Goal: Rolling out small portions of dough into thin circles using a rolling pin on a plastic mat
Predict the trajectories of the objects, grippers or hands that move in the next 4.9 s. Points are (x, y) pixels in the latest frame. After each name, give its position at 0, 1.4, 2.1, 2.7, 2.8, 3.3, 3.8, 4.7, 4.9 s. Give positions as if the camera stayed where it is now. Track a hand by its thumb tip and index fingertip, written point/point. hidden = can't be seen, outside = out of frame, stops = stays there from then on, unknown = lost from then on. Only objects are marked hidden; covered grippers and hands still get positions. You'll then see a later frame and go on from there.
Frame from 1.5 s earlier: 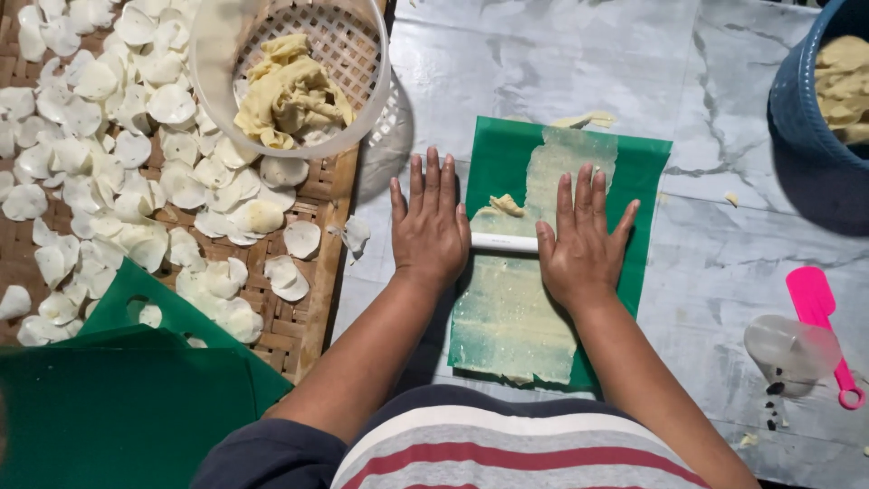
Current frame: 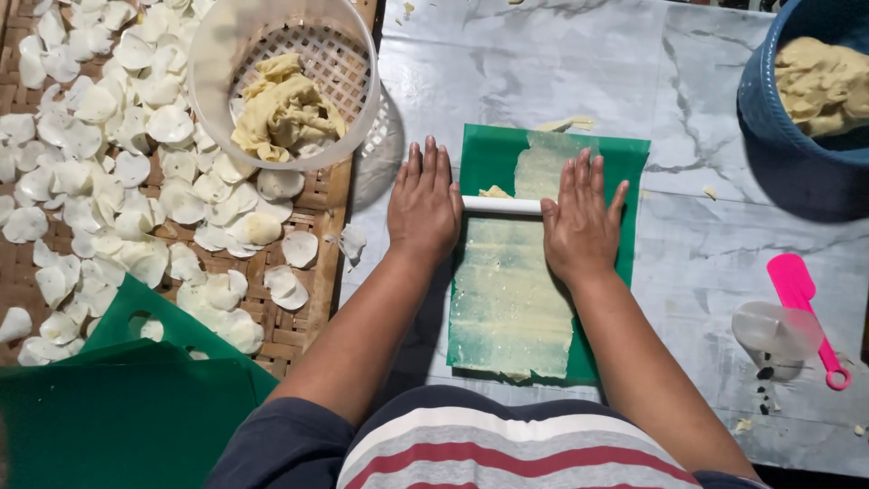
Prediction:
white rolling pin: (502, 206) (502, 224) (517, 209) (517, 217) (517, 215) (509, 183) (509, 162) (517, 161) (519, 155)
small scrap of dough: (494, 193) (494, 193) (494, 193) (534, 141) (531, 153) (517, 111) stops
left hand: (458, 185)/(443, 149) (453, 215)/(454, 205) (485, 160)/(482, 151) (514, 159)/(513, 158) (511, 175)/(526, 144) (499, 157)/(498, 116) (507, 110)/(498, 67) (491, 133)/(480, 94) (490, 119)/(481, 81)
right hand: (544, 199)/(569, 161) (549, 244)/(549, 220) (579, 235)/(581, 200) (574, 239)/(574, 205) (573, 239)/(572, 207) (549, 205)/(571, 167) (567, 143)/(588, 92) (555, 145)/(580, 106) (559, 129)/(582, 86)

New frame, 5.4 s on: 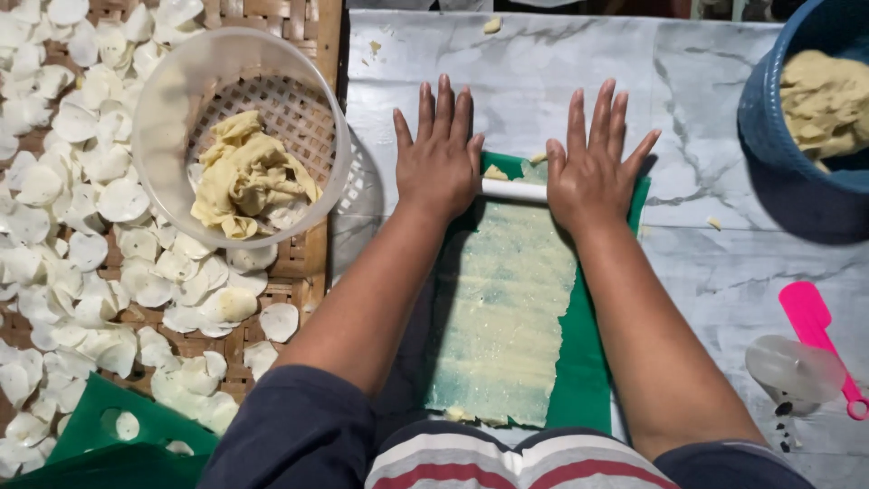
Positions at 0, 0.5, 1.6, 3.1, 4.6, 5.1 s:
white rolling pin: (511, 190) (510, 196) (509, 190) (507, 154) (501, 177) (500, 170)
small scrap of dough: (494, 173) (494, 173) (494, 173) (545, 85) (524, 136) (524, 136)
left hand: (480, 135)/(463, 88) (476, 143)/(455, 94) (475, 172)/(463, 125) (470, 96)/(441, 44) (479, 140)/(468, 98) (480, 122)/(454, 71)
right hand: (552, 138)/(579, 88) (548, 150)/(581, 104) (544, 193)/(571, 144) (558, 80)/(555, 86) (538, 178)/(564, 130) (530, 167)/(571, 108)

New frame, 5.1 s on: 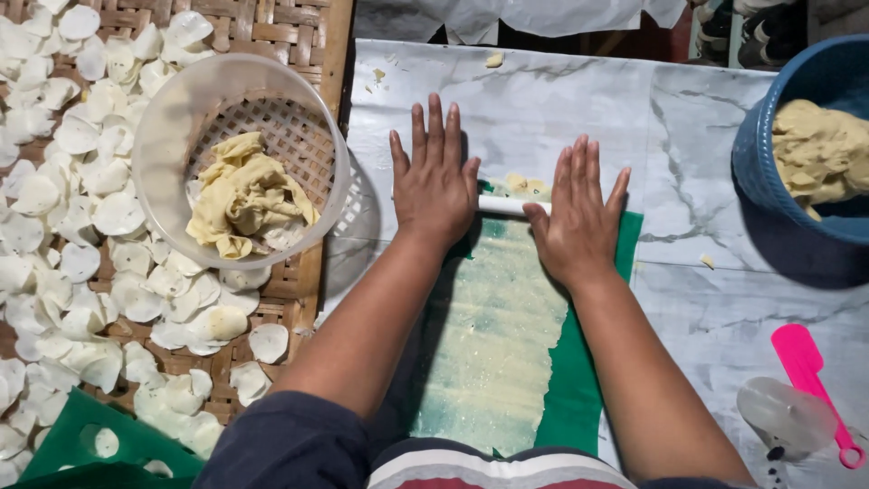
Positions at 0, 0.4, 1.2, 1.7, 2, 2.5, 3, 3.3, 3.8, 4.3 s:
white rolling pin: (494, 204) (498, 183) (488, 171) (488, 200) (487, 208) (457, 246) (461, 201) (463, 174) (457, 194) (445, 210)
small scrap of dough: (517, 183) (517, 183) (517, 175) (517, 172) (578, 130) (463, 191) (479, 186) stops
green plastic mat with thin dough sheet: (516, 325) (516, 325) (516, 325) (516, 325) (516, 325) (516, 325) (516, 325) (516, 325) (516, 325) (538, 320)
left hand: (476, 156)/(452, 105) (474, 117)/(448, 71) (455, 66)/(429, 36) (494, 203)/(474, 174) (471, 215)/(467, 194) (447, 252)/(444, 233) (442, 183)/(439, 145) (450, 123)/(434, 79) (491, 319)/(491, 259) (542, 416)/(543, 357)
right hand: (524, 203)/(566, 147) (530, 150)/(564, 111) (524, 161)/(520, 169) (526, 169)/(528, 165) (586, 109)/(591, 102) (466, 183)/(470, 181) (520, 179)/(532, 138) (519, 131)/(536, 86) (496, 213)/(513, 192) (511, 201)/(509, 199)

